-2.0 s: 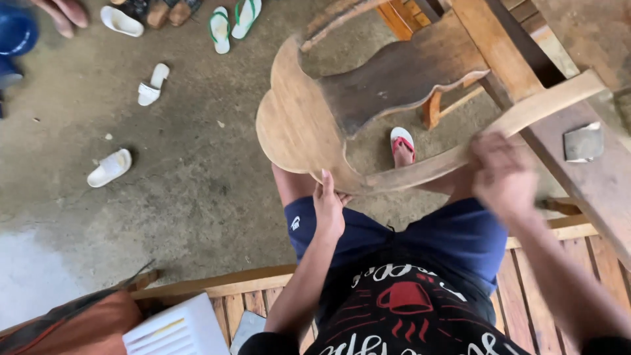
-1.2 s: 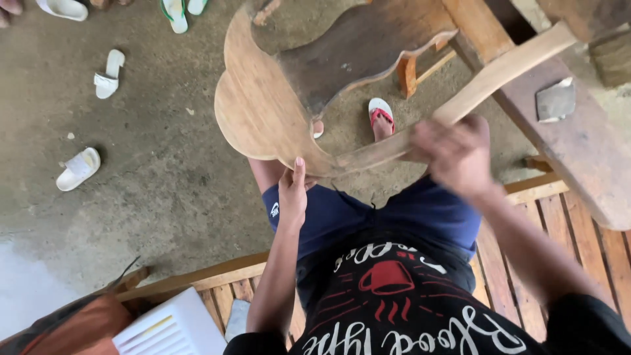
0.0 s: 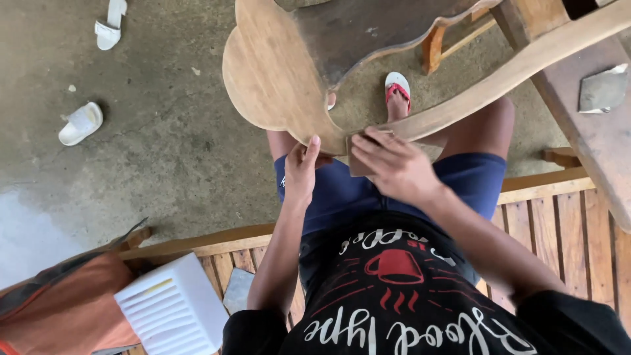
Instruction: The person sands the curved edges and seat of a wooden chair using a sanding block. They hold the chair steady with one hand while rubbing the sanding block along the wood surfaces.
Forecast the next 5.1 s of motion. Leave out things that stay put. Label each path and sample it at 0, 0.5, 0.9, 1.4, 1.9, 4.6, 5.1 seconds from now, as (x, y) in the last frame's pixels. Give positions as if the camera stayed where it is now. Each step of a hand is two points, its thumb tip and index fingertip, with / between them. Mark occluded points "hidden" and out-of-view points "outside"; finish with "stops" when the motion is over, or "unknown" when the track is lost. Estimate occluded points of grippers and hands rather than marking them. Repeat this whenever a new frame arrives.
wooden chair: (399, 12) (399, 13) outside outside outside (373, 11) (390, 2)
reddish-brown sandpaper pad: (367, 153) (491, 106) (590, 127) (540, 62) (486, 93) hidden (486, 88)
left hand: (315, 134)/(323, 142) (336, 150)/(323, 157) (482, 115)/(483, 71) (404, 147)/(392, 121) (412, 145)/(392, 117) (366, 150)/(367, 131) (369, 156)/(368, 123)
right hand: (377, 159)/(364, 143) (495, 118)/(485, 107) (605, 123)/(592, 133) (508, 97)/(505, 77) (490, 97)/(490, 74) unknown

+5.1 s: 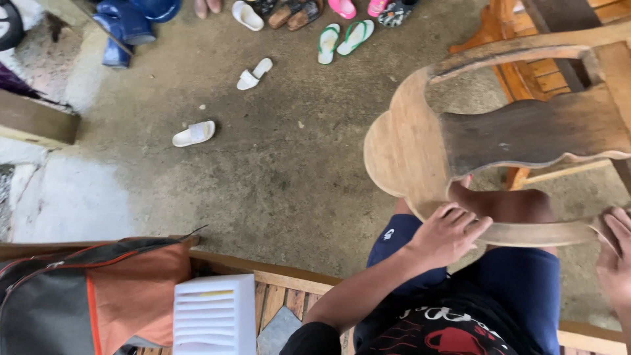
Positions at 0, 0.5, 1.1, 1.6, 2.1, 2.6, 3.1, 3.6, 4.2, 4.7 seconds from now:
wooden chair: (532, 133) (538, 128) (542, 123) (542, 117) (534, 122) (581, 110) (571, 120) (583, 110) (551, 132) (585, 163)
reddish-brown sandpaper pad: (606, 227) (529, 156) (509, 156) (520, 141) (522, 141) (592, 128) (582, 142) (569, 132) (480, 110) hidden
left hand: (475, 247)/(488, 218) (394, 173)/(362, 166) (405, 165)/(395, 162) (406, 164)/(397, 161) (407, 167)/(392, 173) (601, 146)/(580, 117) (552, 157)/(603, 149) (563, 149)/(595, 141) (482, 114)/(487, 108) (516, 154)/(516, 145)
right hand: (605, 232)/(601, 214) (536, 170)/(539, 151) (504, 174)/(535, 138) (520, 156)/(540, 128) (535, 152)/(534, 131) (568, 156)/(580, 132) outside outside (611, 209)/(605, 216) outside

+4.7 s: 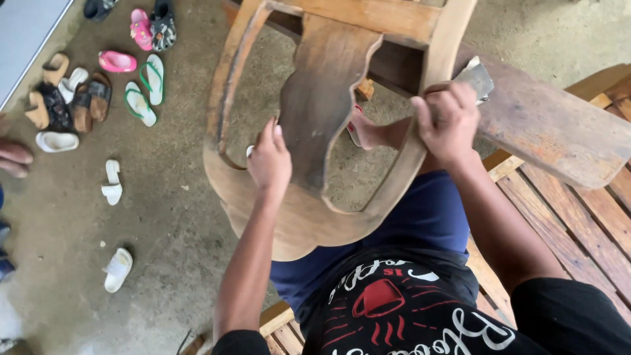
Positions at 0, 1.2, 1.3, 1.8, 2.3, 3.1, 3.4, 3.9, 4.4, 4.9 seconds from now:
reddish-brown sandpaper pad: hidden (324, 83) (320, 111) (316, 90) (305, 69) (307, 36) (306, 51) (310, 62) (309, 63) (313, 33)
left hand: (276, 131)/(274, 120) (233, 172)/(193, 165) (231, 174)/(192, 166) (234, 174)/(199, 165) (233, 172)/(199, 164) (235, 174)/(201, 165) stops
right hand: (414, 99)/(424, 107) (338, 97)/(319, 75) (341, 110)/(312, 91) (332, 89)/(309, 68) (318, 71)/(296, 48) (323, 49)/(308, 32) (328, 57)/(307, 36) (315, 53)/(302, 38) (319, 61)/(302, 46) (330, 55)/(312, 39)

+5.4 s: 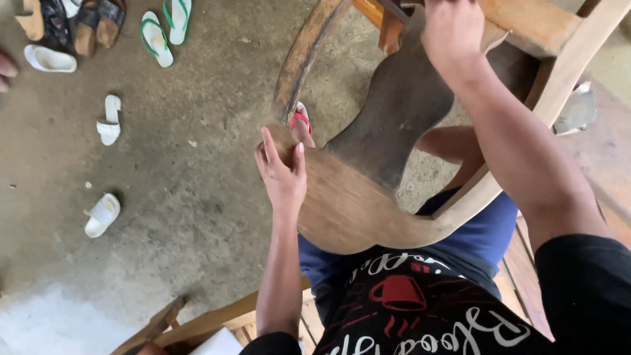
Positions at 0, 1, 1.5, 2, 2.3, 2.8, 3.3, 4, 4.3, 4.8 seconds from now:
reddish-brown sandpaper pad: (430, 11) (447, 19) (446, 42) (443, 65) (464, 59) (491, 38) (487, 44) (461, 65) (459, 62) (469, 32)
right hand: (438, 29)/(424, 11) (465, 43)/(446, 9) (466, 59)/(452, 35) (469, 63)/(459, 32) (473, 64)/(457, 42) (493, 71)/(482, 47) (501, 70)/(484, 42) (484, 48)/(478, 43) (472, 68)/(459, 42) (469, 63)/(459, 45)

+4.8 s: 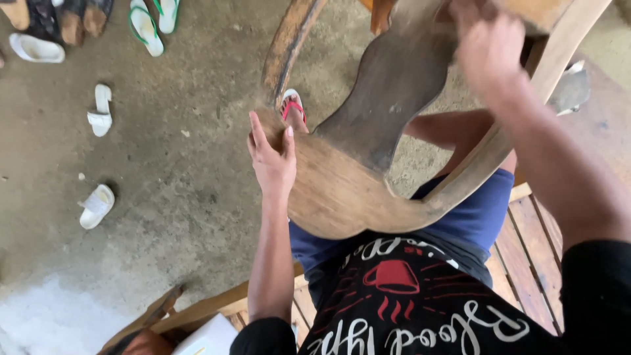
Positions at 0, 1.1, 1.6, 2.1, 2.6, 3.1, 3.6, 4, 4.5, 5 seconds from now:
wooden chair: (404, 63) (403, 67) (400, 71) (400, 70) (398, 76) (398, 77) (395, 74) stops
reddish-brown sandpaper pad: (459, 12) (418, 43) (405, 35) (409, 12) (393, 67) (379, 81) (376, 65) (369, 91) (377, 79) (379, 52)
right hand: (460, 44)/(449, 26) (443, 44)/(429, 8) (419, 32)/(411, 8) (431, 28)/(410, 9) (419, 75)/(382, 51) (397, 85)/(364, 69) (399, 87)/(360, 67) (394, 88)/(357, 66) (409, 78)/(372, 54) (413, 68)/(371, 47)

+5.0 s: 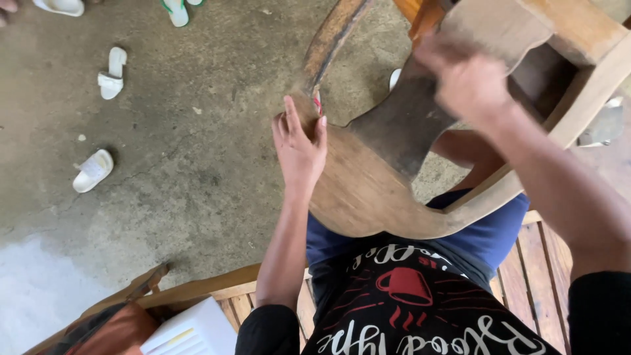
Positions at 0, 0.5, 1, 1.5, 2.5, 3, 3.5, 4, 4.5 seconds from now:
reddish-brown sandpaper pad: (430, 53) (425, 69) (412, 84) (502, 50) (432, 76) (433, 71) (409, 95) (418, 86) (409, 101)
left hand: (323, 121)/(285, 98) (323, 120)/(284, 97) (324, 120)/(283, 97) (325, 119)/(286, 96) (324, 120)/(285, 97) (324, 127)/(285, 99) (323, 142)/(287, 110) stops
right hand: (460, 76)/(423, 47) (439, 87)/(422, 60) (443, 102)/(415, 85) (503, 41)/(520, 39) (446, 105)/(412, 73) (442, 105)/(414, 73) (417, 108)/(395, 90) (445, 65)/(426, 46) (421, 114)/(395, 91)

